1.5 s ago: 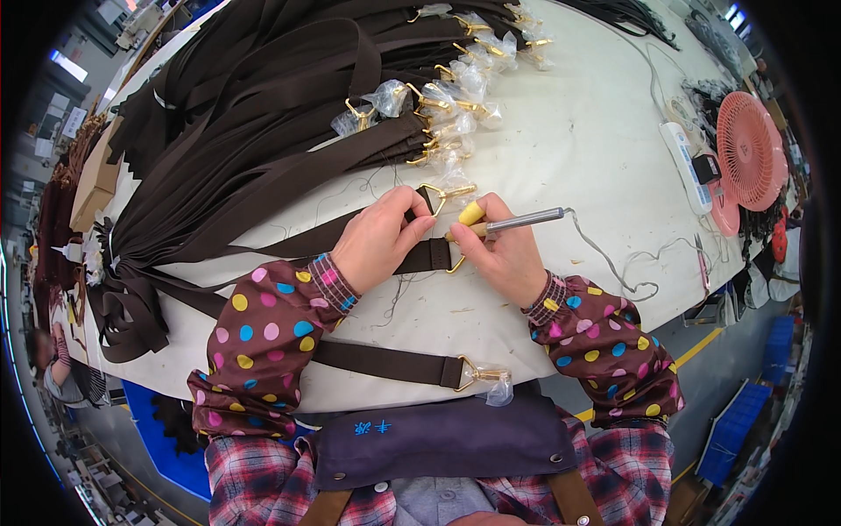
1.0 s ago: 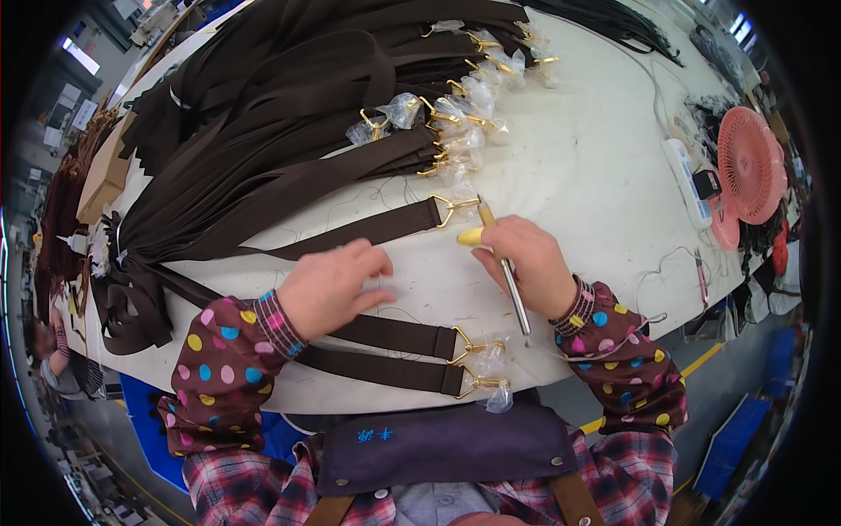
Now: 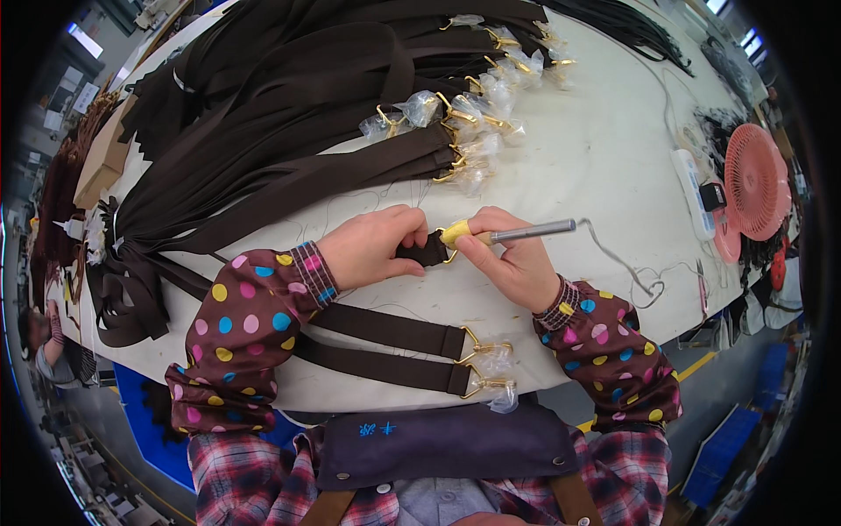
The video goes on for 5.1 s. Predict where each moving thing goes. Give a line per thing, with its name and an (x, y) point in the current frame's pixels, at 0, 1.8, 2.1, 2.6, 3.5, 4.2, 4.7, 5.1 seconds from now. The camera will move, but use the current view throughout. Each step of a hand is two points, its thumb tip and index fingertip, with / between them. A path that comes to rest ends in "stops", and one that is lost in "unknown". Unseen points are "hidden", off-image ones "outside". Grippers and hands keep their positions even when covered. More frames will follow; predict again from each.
corded soldering iron with grey handle: (513, 234) (498, 233) (495, 234) (492, 236) (491, 223) (495, 220) (489, 219) (487, 221)
dark brown strap with gold clasp: (418, 252) (413, 255) (425, 256) (420, 261) (405, 260) stops
left hand: (419, 272)/(415, 244) (416, 274)/(419, 249) (414, 267)/(416, 253) (416, 259)/(416, 247) (420, 231)/(412, 226) stops
right hand: (457, 245)/(462, 234) (447, 250)/(462, 237) (444, 252)/(459, 239) (443, 255)/(460, 242) (446, 233)/(457, 225) (446, 232)/(458, 224) (444, 233)/(454, 224) (438, 233)/(454, 223)

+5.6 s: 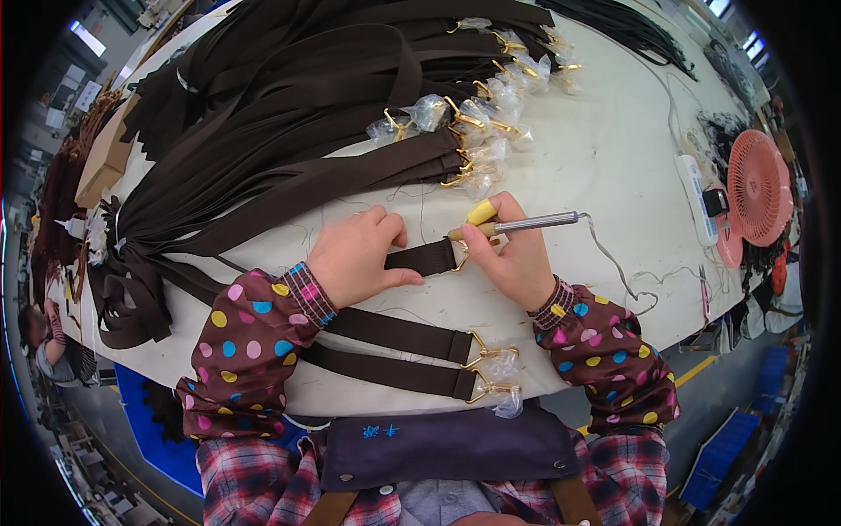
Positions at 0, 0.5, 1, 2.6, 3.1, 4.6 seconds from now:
corded soldering iron with grey handle: (515, 225) (524, 242) (518, 249) (518, 251) (517, 252) (507, 242)
dark brown strap with gold clasp: (410, 260) (420, 260) (430, 265) (412, 264) (418, 275) (414, 271)
left hand: (410, 259)/(395, 238) (422, 275)/(418, 247) (442, 247)/(432, 243) (429, 240)/(424, 220) (435, 269)/(436, 259) (436, 244)/(427, 240)
right hand: (461, 231)/(473, 224) (473, 249)/(485, 241) (467, 259)/(477, 250) (469, 260)/(482, 251) (468, 261)/(482, 253) (456, 249)/(470, 240)

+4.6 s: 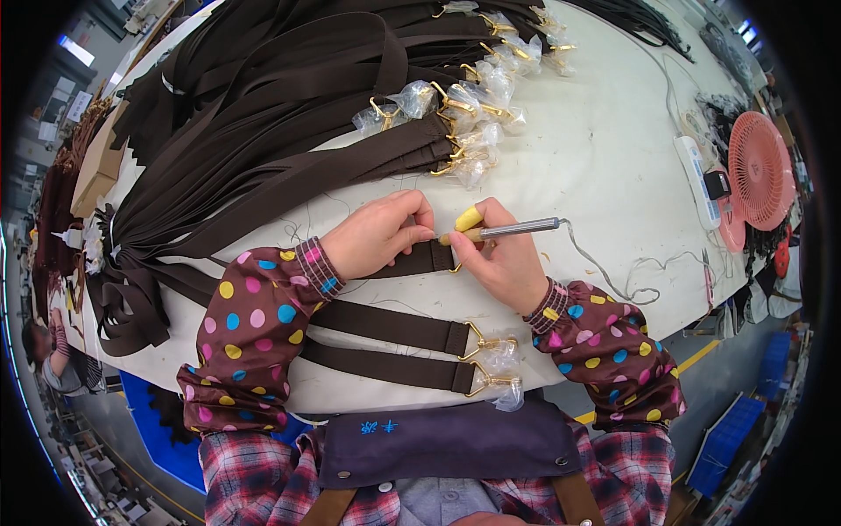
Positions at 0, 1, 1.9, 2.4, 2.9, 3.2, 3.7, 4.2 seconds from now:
corded soldering iron with grey handle: (502, 230) (511, 226) (502, 226) (508, 258) (537, 306) (552, 294) (558, 280) (564, 270)
dark brown strap with gold clasp: (386, 326) (386, 326) (386, 326) (386, 326) (414, 340) (410, 334) (350, 333) (357, 278)
dark brown strap with gold clasp: (407, 263) (409, 263) (409, 262) (407, 258) (413, 337) (413, 336) (355, 339) (388, 247)
right hand: (449, 239)/(463, 229) (457, 232)/(470, 226) (455, 232)/(468, 226) (485, 254)/(481, 237) (505, 313)/(502, 297) (521, 291)/(517, 283) (526, 276)/(524, 266) (533, 266)/(530, 256)

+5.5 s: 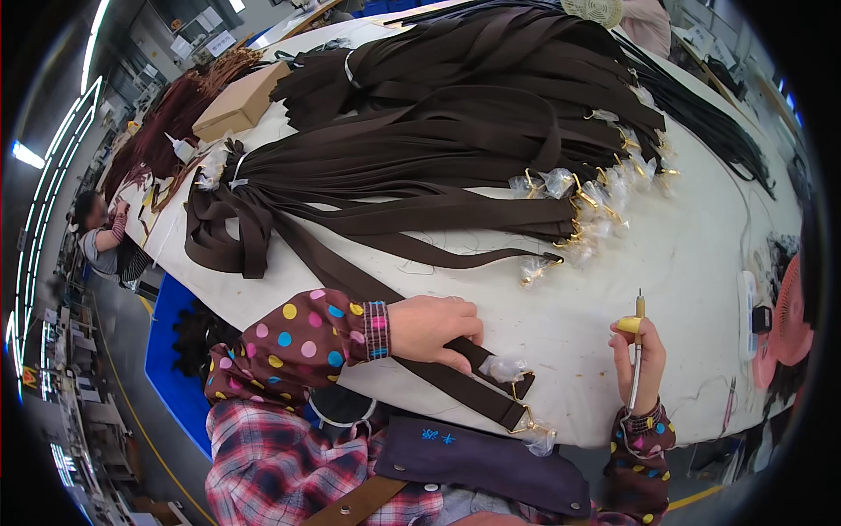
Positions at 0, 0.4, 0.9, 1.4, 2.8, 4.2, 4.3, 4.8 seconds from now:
corded soldering iron with grey handle: (637, 350) (623, 342) (623, 323) (643, 323) (625, 335) (599, 335) (587, 336) (623, 310)
dark brown strap with gold clasp: (467, 351) (487, 339) stops
dark brown strap with gold clasp: (453, 259) (453, 259) (453, 259) (453, 259) (453, 259) (540, 312) (539, 313) (550, 307)
dark brown strap with gold clasp: hidden hidden hidden hidden (461, 259) (518, 251) stops
left hand: (466, 369)/(469, 341) (501, 281)/(500, 261) (533, 225)/(529, 198) (533, 229)/(527, 223) (546, 289)/(566, 262) (531, 330)/(550, 305) (533, 329)/(543, 312) (535, 322)/(531, 308)
right hand: (617, 336)/(617, 327) (605, 322)/(601, 311) (600, 313)/(604, 298) (620, 305)/(625, 291) (602, 323)/(606, 306) (576, 330)/(586, 308) (571, 331)/(577, 310) (580, 307)/(577, 301)

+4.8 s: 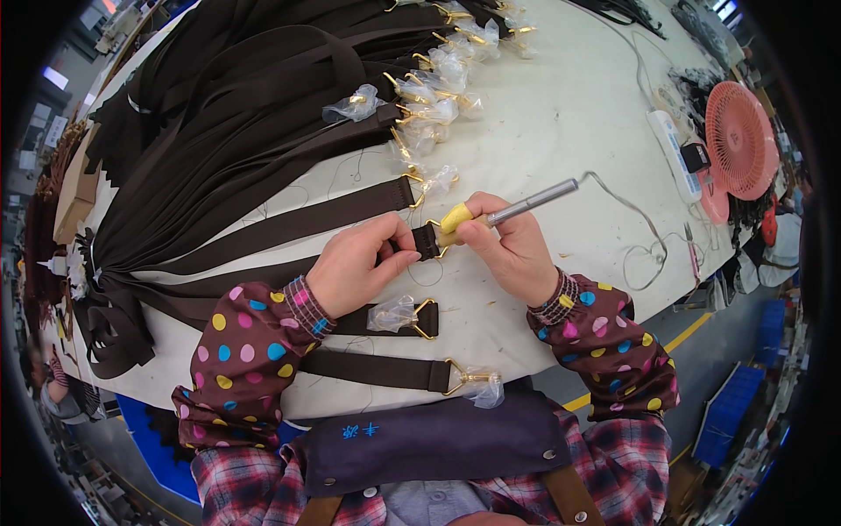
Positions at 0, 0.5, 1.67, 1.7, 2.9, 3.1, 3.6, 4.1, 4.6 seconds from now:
corded soldering iron with grey handle: (513, 210) (498, 219) (491, 224) (491, 224) (488, 227) (488, 227) (489, 216) stops
dark brown strap with gold clasp: (418, 242) (418, 240) (419, 240) (419, 240) (413, 252) (413, 252) (400, 247) stops
left hand: (414, 263)/(402, 249) (414, 257)/(403, 247) (413, 256)/(402, 245) (413, 257)/(402, 245) (408, 256)/(406, 243) (406, 253)/(404, 242) (406, 225)/(401, 218) stops
right hand: (452, 229)/(449, 221) (440, 244)/(457, 229) (437, 247)/(454, 232) (437, 247)/(454, 232) (433, 253)/(449, 234) (433, 254)/(448, 235) (430, 229)/(449, 215) stops

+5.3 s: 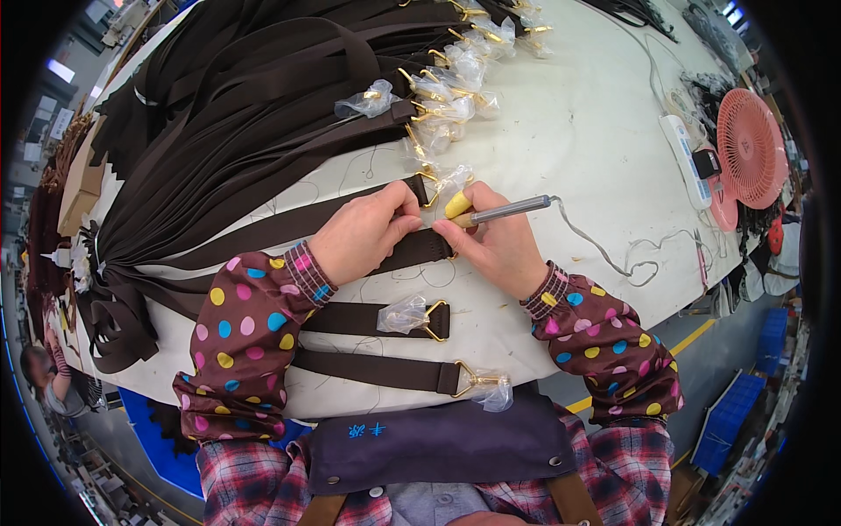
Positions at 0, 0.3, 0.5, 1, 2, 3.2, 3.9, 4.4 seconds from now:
corded soldering iron with grey handle: (494, 213) (523, 204) (543, 227) (525, 236) (509, 237) (514, 231) (512, 222) (507, 220)
dark brown strap with gold clasp: (413, 250) (411, 247) (425, 245) (433, 249) (427, 253) (427, 257) (418, 251) (419, 250)
left hand: (417, 223)/(408, 218) (403, 249)/(389, 233) (412, 264)/(400, 244) (421, 273)/(419, 250) (417, 249)/(408, 243) (432, 249)/(430, 240) (427, 226)/(417, 221) (427, 224)/(418, 219)
right hand: (439, 226)/(457, 217) (461, 212)/(478, 205) (475, 229)/(493, 218) (461, 247)/(477, 235) (448, 255)/(466, 241) (454, 245)/(472, 236) (449, 231)/(469, 222) (445, 230)/(467, 221)

